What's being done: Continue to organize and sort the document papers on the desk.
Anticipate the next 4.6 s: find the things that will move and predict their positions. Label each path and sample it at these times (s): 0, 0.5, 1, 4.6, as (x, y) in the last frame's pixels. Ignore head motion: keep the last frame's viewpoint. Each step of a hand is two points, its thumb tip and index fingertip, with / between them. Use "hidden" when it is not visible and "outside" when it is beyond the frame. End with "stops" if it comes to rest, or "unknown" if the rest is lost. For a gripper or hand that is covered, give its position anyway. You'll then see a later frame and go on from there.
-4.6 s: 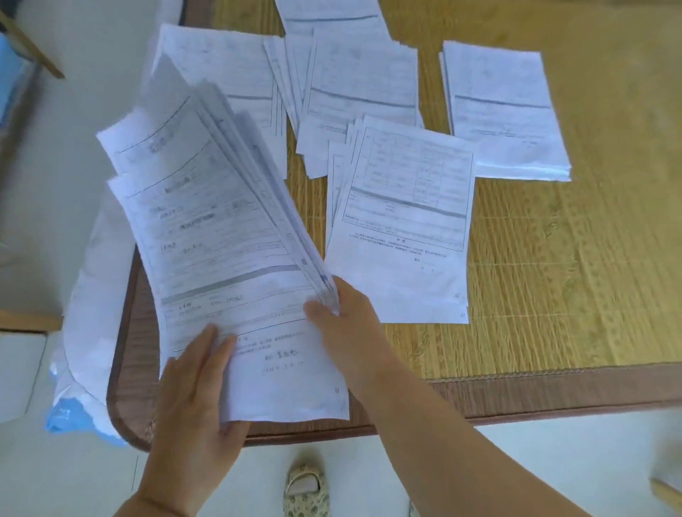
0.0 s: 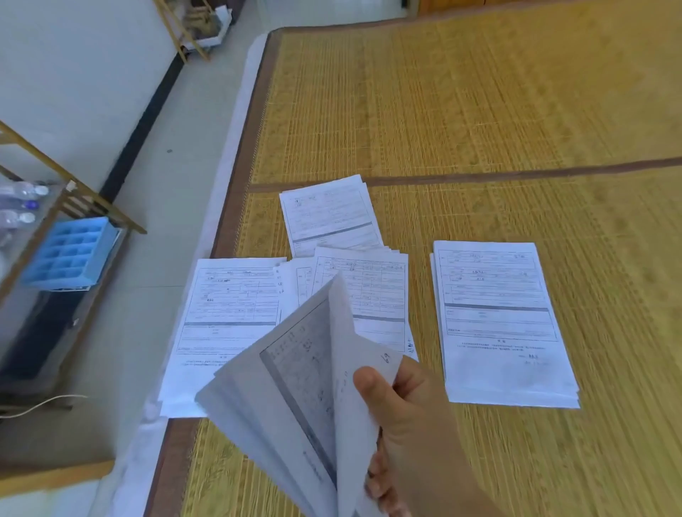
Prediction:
thick stack of printed forms: hidden hidden (339, 374) (364, 361)

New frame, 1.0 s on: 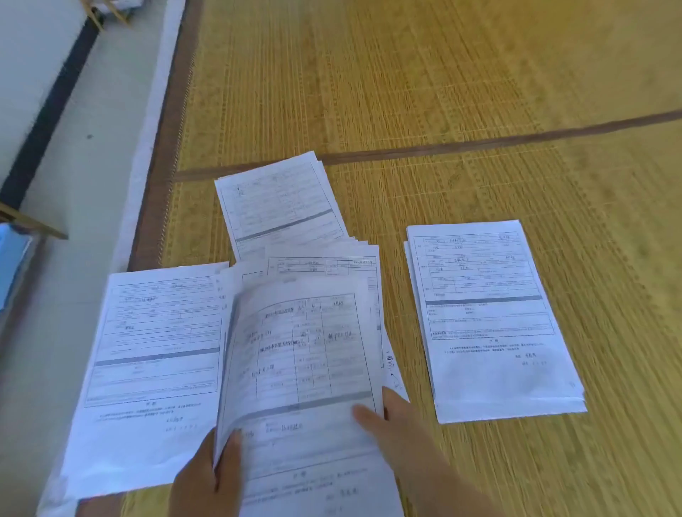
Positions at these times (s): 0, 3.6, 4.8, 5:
thick stack of printed forms: (307, 405) (331, 417) (300, 414) (300, 416)
left hand: (332, 370)/(314, 360) (220, 356)/(204, 334) (325, 420)/(341, 410) (327, 424)/(341, 414)
right hand: (348, 405)/(343, 394) (382, 445)/(370, 420) (343, 444)/(341, 404) (354, 429)/(338, 417)

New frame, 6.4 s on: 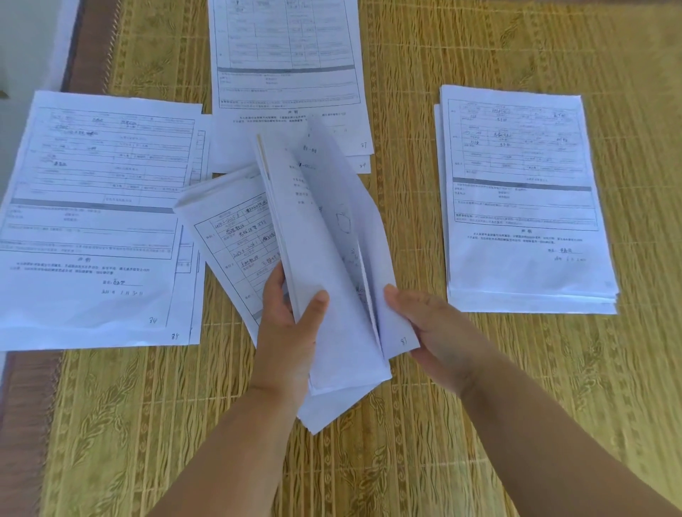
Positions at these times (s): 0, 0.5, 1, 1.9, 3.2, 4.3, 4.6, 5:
thick stack of printed forms: (307, 272) (306, 270) (291, 274) (300, 279) (381, 304) (143, 196) (103, 221) (106, 220)
left hand: (328, 290)/(296, 255) (329, 291)/(302, 261) (356, 289)/(362, 285) (346, 305)/(356, 306) (207, 352)/(222, 325) (55, 357)/(82, 350) (105, 278)/(148, 264) (128, 252)/(119, 211)
right hand: (381, 292)/(357, 305) (382, 291)/(355, 309) (350, 310)/(367, 323) (361, 321)/(360, 313) (435, 315)/(421, 296) (203, 209)/(199, 194) (182, 212)/(166, 228) (255, 249)/(249, 240)

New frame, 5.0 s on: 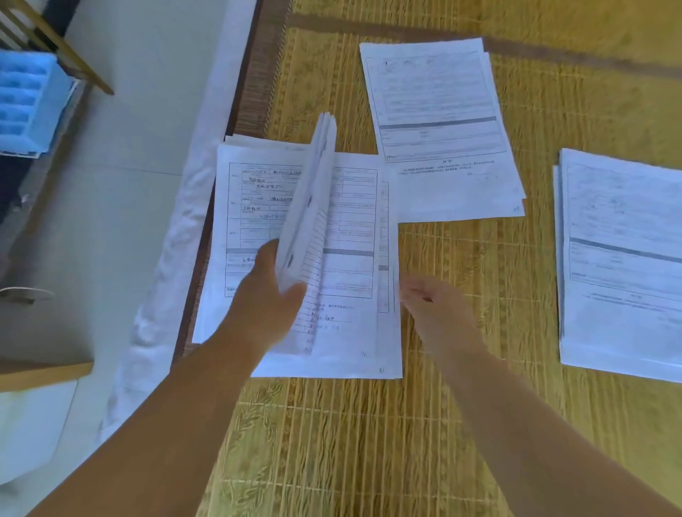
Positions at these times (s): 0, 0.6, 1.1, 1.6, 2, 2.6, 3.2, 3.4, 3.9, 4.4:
thick stack of printed forms: (282, 245) (298, 249) (295, 252) (344, 244) (445, 144) (441, 152) (434, 274) (409, 278) (644, 283) (626, 264)
left hand: (299, 276)/(290, 238) (367, 301)/(344, 283) (336, 301)/(329, 239) (291, 219)/(265, 197) (398, 126)/(387, 109) (383, 144)/(373, 151) (419, 303)/(383, 282) (376, 301)/(355, 273) (594, 273)/(567, 246) (567, 267)/(562, 257)
right hand: (403, 286)/(392, 276) (344, 314)/(357, 325) (391, 236)/(362, 255) (394, 259)/(398, 257) (500, 142)/(497, 132) (490, 140)/(504, 142) (472, 305)/(470, 296) (458, 294)/(455, 293) outside outside

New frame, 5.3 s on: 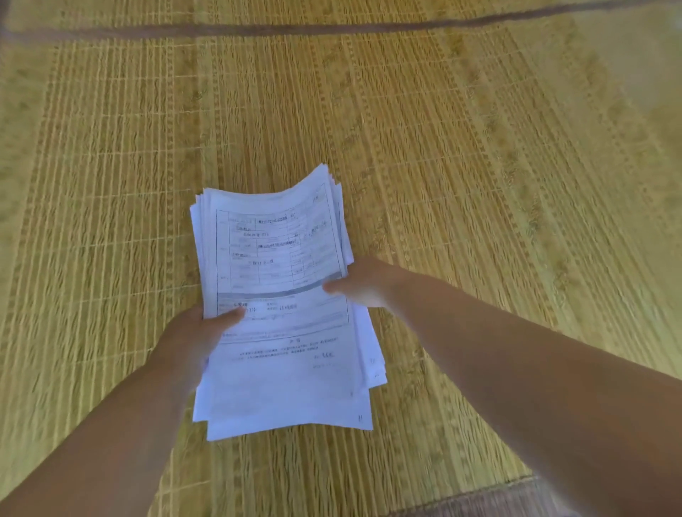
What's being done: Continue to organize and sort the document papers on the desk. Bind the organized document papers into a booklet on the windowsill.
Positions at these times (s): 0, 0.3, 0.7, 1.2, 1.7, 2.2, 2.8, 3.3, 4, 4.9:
thick stack of printed forms: (282, 304) (289, 296) (305, 363) (291, 239) (238, 279) (115, 350) hidden hidden hidden hidden
left hand: (248, 309)/(242, 302) (249, 306)/(237, 293) (281, 392)/(271, 368) (219, 367)/(181, 345) (174, 326)/(143, 303) outside unknown
right hand: (324, 280)/(339, 276) (336, 276)/(354, 273) (353, 363)/(360, 350) (374, 319)/(373, 287) (311, 291)/(310, 269) (237, 235)/(228, 218) unknown

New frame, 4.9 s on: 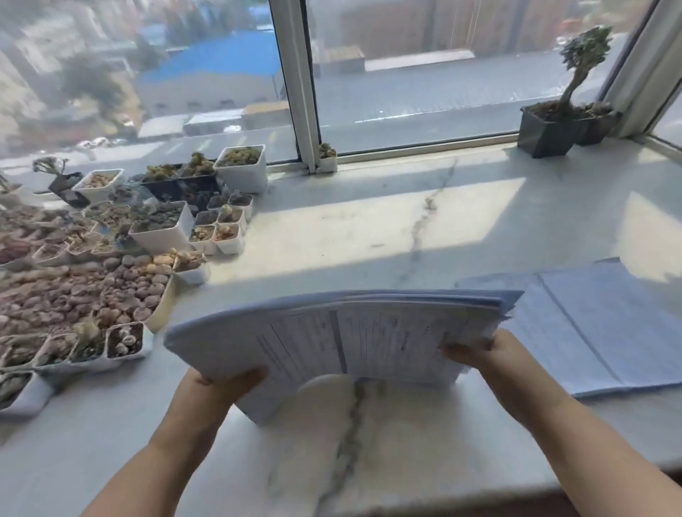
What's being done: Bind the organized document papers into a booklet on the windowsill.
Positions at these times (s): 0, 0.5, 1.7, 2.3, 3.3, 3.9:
thick stack of printed forms: (343, 346) (338, 334) (337, 325) (338, 320) (350, 331) (352, 364)
left hand: (265, 372)/(265, 353) (245, 369)/(243, 334) (212, 281)/(215, 303) (219, 281)/(225, 287) (257, 373)/(266, 349) (271, 394)/(275, 363)
right hand: (441, 351)/(435, 319) (426, 336)/(417, 305) (478, 256)/(453, 271) (465, 257)/(449, 265) (442, 339)/(425, 314) (449, 347)/(441, 337)

